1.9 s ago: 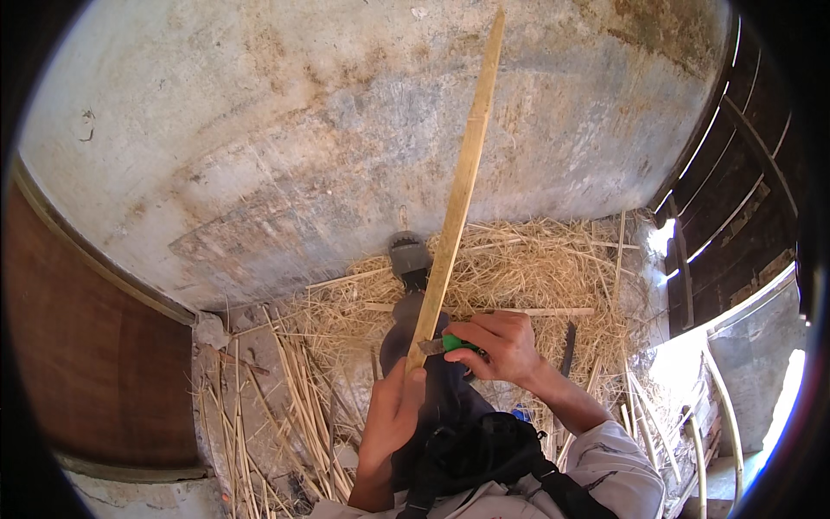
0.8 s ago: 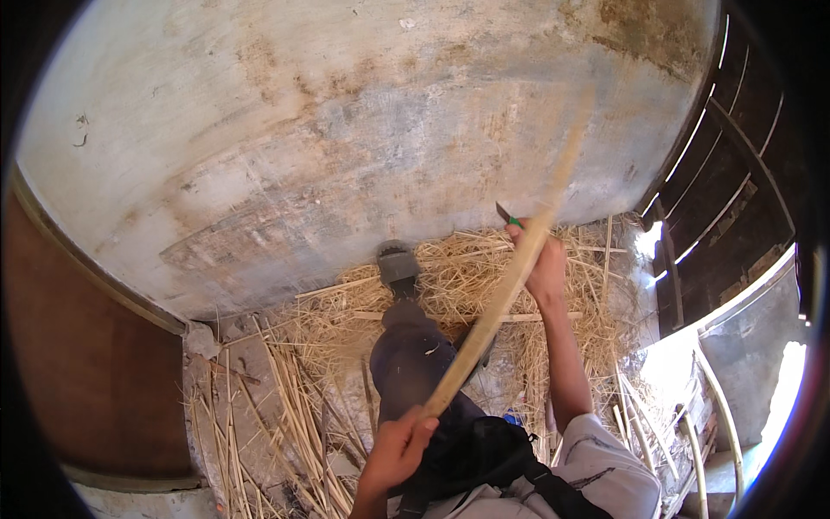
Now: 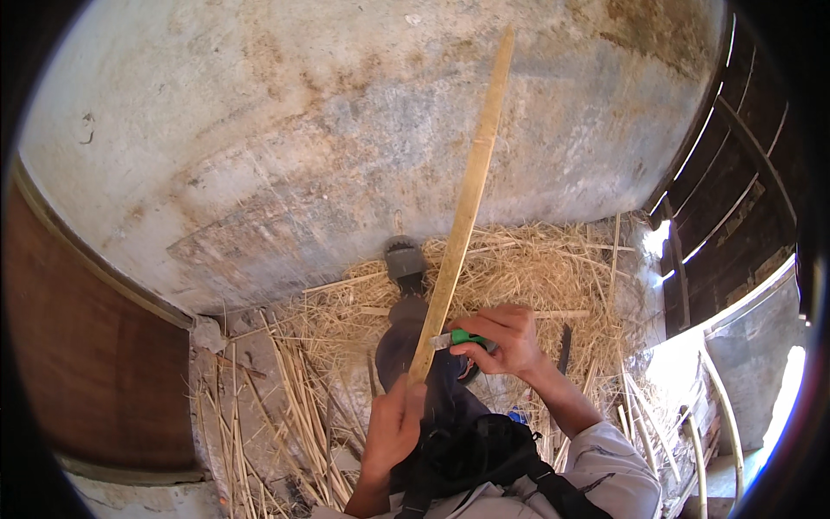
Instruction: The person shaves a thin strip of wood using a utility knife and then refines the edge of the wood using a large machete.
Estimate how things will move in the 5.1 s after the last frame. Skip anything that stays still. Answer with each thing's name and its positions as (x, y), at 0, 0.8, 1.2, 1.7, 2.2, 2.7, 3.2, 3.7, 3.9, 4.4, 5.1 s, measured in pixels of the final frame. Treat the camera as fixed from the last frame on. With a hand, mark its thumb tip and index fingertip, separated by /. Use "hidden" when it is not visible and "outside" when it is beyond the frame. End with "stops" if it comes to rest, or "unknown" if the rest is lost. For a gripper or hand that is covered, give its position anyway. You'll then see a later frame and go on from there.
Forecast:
thin wooden strip: (462, 228) (451, 256) (449, 266) (460, 253) (489, 255) (446, 236) (462, 245) (468, 258) (473, 260) (469, 262) (478, 255)
green utility knife: (459, 337) (489, 242) (490, 233) (491, 241) (511, 273) (483, 324) (490, 270) (474, 288) (481, 296) (528, 262) (481, 308)
left hand: (420, 385)/(419, 395) (415, 401)/(415, 411) (413, 408)/(413, 416) (402, 407)/(397, 412) (416, 405)/(396, 373) (423, 326)/(423, 317) (426, 336)/(420, 328) (428, 350)/(424, 342) (427, 358)/(431, 354) (416, 363)/(427, 370) (417, 369)/(432, 379)
right hand: (454, 349)/(460, 325) (479, 246)/(486, 234) (479, 233)/(487, 228) (487, 251)/(481, 249) (482, 275)/(466, 265) (459, 321)/(451, 299) (464, 269)/(464, 246) (474, 296)/(475, 282) (478, 300)/(477, 285) (509, 266)/(508, 257) (471, 324)/(479, 296)

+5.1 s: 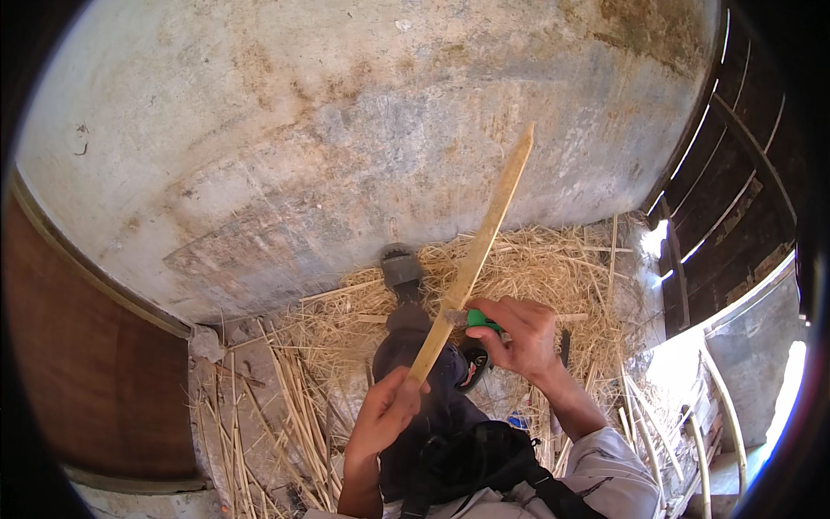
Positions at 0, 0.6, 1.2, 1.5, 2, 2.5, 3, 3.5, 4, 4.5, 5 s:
thin wooden strip: (472, 265) (436, 282) (451, 263) (459, 271) (469, 287) (438, 277) (448, 274) (459, 284) (467, 295) (463, 292) (474, 286)
green utility knife: (476, 318) (568, 234) (469, 329) (475, 321) (517, 255) (491, 300) (484, 305) (491, 279) (526, 232) (541, 242) (520, 250)
left hand: (412, 380)/(427, 389) (397, 401)/(407, 412) (409, 391)/(417, 398) (414, 397)/(419, 404) (417, 410)/(424, 417) (400, 401)/(405, 409) (405, 402)/(412, 409) (409, 406)/(414, 413) (413, 413)/(417, 420) (411, 404)/(420, 411) (410, 399)/(420, 384)
right hand: (466, 334)/(474, 306) (564, 238)/(554, 236) (458, 345)/(465, 321) (463, 333)/(471, 309) (507, 271)/(512, 255) (479, 307)/(482, 291) (469, 317)/(473, 296) (476, 290)/(482, 269) (515, 239)/(515, 230) (539, 233)/(519, 237) (493, 253)/(482, 246)

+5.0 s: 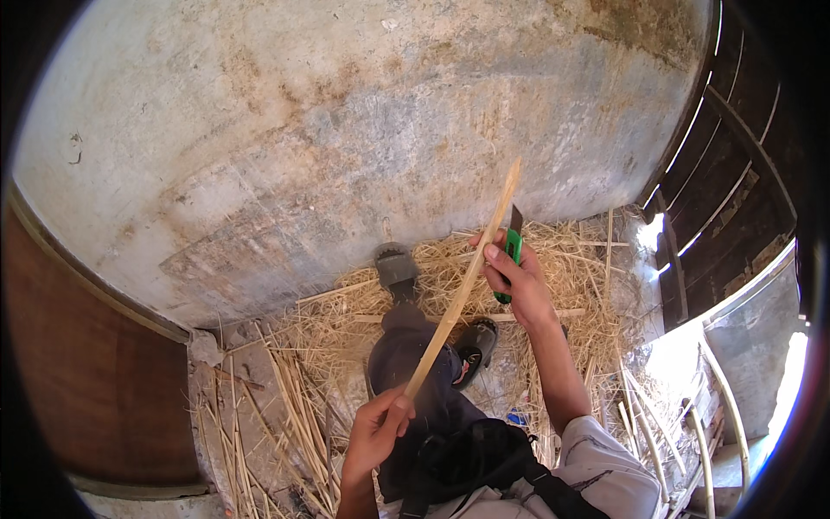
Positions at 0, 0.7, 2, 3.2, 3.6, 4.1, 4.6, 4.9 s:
thin wooden strip: (467, 284) (453, 262) (445, 262) (444, 264) (452, 270) (483, 276) (460, 254) (451, 246)
green utility knife: (512, 247) (476, 299) (470, 309) (464, 302) (470, 310) (534, 251) (463, 321) (442, 350)
left hand: (405, 399)/(415, 383) (408, 388)/(404, 361) (406, 393)/(406, 371) (411, 394)/(407, 370) (417, 391)/(407, 363) (408, 414)/(396, 377) (399, 394)/(399, 387) (406, 393)/(407, 384)
right hand: (485, 251)/(473, 244) (465, 310)/(468, 289) (463, 321)/(457, 300) (451, 314)/(460, 293) (457, 318)/(443, 312) (507, 244)/(489, 246) (458, 328)/(461, 312) (438, 363)/(444, 344)

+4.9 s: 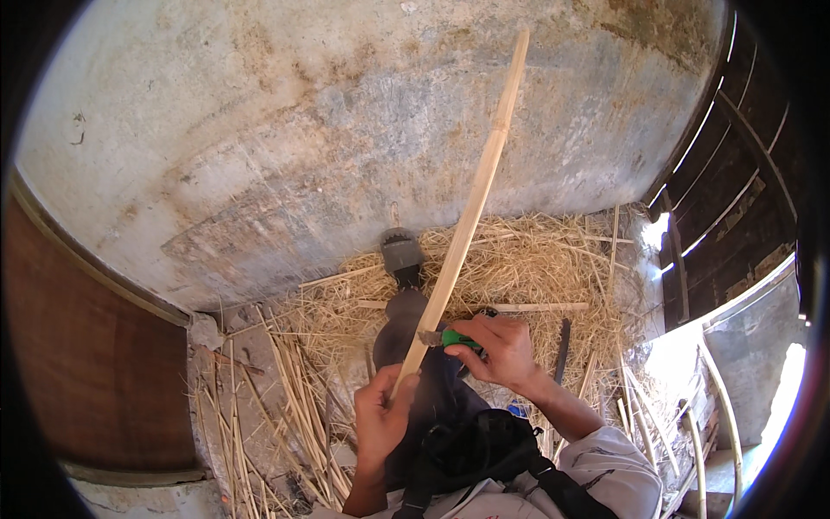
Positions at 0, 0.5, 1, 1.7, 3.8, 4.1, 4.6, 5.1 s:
thin wooden strip: (464, 231) (459, 229) (459, 240) (479, 249) (466, 251) (453, 251) (479, 247) (474, 228)
green utility knife: (453, 337) (455, 326) (477, 276) (533, 258) (512, 227) (542, 232) (501, 258) (482, 288)
left hand: (414, 380)/(415, 371) (414, 377)/(415, 373) (413, 388)/(413, 384) (417, 395)/(416, 393) (416, 390)/(420, 388) (410, 393)/(416, 393) (420, 383)/(414, 371) (426, 360)/(423, 334)
right hand: (448, 351)/(455, 331) (451, 336)/(461, 316) (472, 285)/(479, 269) (528, 247)/(503, 249) (508, 231)/(513, 227) (539, 218)/(524, 221) (474, 265)/(460, 262) (470, 299)/(468, 275)

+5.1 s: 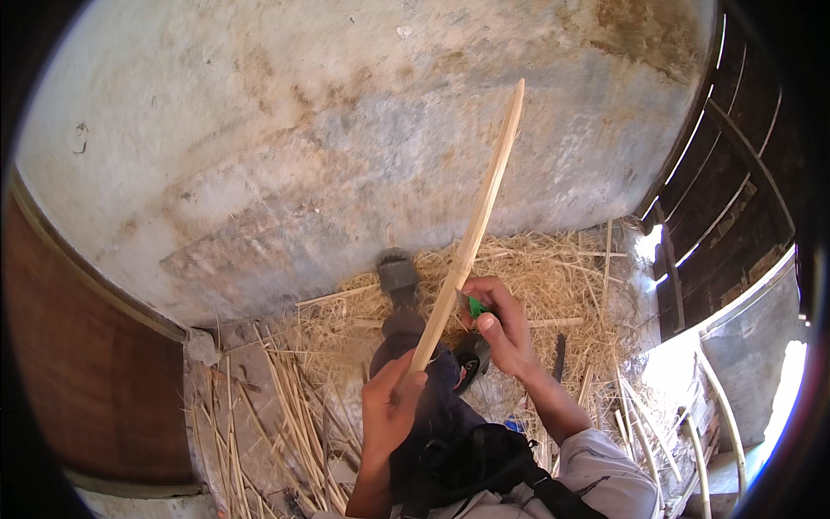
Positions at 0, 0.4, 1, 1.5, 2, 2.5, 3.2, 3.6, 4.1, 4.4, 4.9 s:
thin wooden strip: (468, 249) (474, 254) (453, 262) (446, 264) (434, 278) (446, 280) (438, 272) (441, 283) (435, 279) (428, 274) (416, 263)
green utility knife: (476, 306) (481, 301) (479, 294) (475, 298) (478, 300) (463, 307) (534, 273) (544, 340) (523, 404) stops
left hand: (423, 377)/(419, 352) (422, 385)/(424, 363) (415, 391)/(413, 371) (412, 388)/(408, 367) (409, 391)/(398, 367) (414, 393)/(404, 372) (400, 387)/(414, 374) (391, 383)/(425, 385) (389, 376)/(423, 385) (396, 368)/(428, 372) (384, 357)/(420, 359)
right hand: (464, 317)/(462, 294) (468, 318)/(480, 294) (463, 306)/(477, 287) (461, 307)/(463, 296) (451, 308)/(456, 282) (458, 307)/(458, 295) (515, 274)/(520, 255) (533, 351)/(541, 343) (539, 398)/(549, 399) (551, 412)/(558, 415) (536, 409)/(547, 417)

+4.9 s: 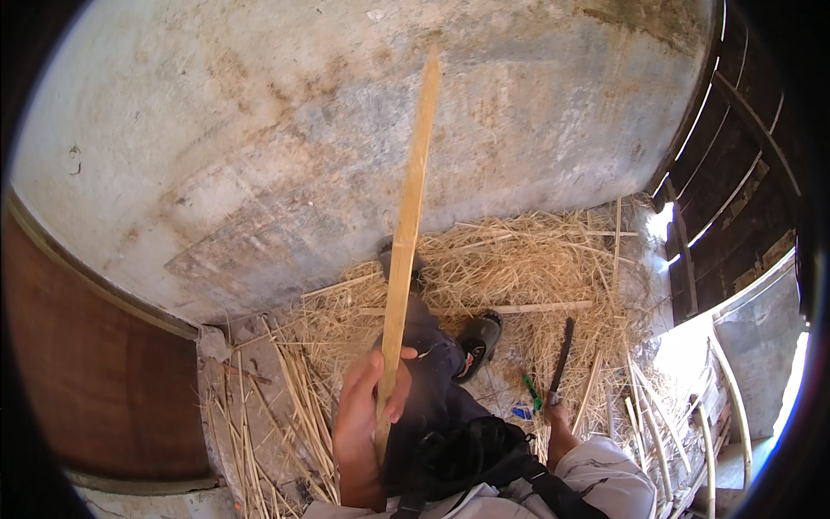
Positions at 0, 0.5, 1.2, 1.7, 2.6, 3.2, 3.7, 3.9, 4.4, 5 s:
thin wooden strip: (403, 253) (375, 239) (381, 249) (410, 253) (410, 279) (406, 258) (403, 246) (407, 245) (404, 244) (404, 238)
large machete: (563, 357) (557, 364) (544, 362) (577, 354) (503, 244) (375, 302) (345, 356) (340, 352) (331, 349) (334, 368)
left hand: (370, 351)/(410, 352) (360, 249)/(395, 247) (393, 264)/(399, 253) (416, 267)/(407, 249) (421, 415)/(400, 408) (403, 412)/(405, 401) (403, 393)/(408, 381) stops
right hand: (547, 396)/(559, 403) (534, 415)/(552, 406) (535, 407)/(548, 401) (565, 386)/(568, 392) (518, 332)/(515, 307) (468, 369)/(471, 342) (448, 372)/(448, 345) (447, 351)/(452, 332) (441, 349)/(439, 331) (441, 344)/(439, 327)

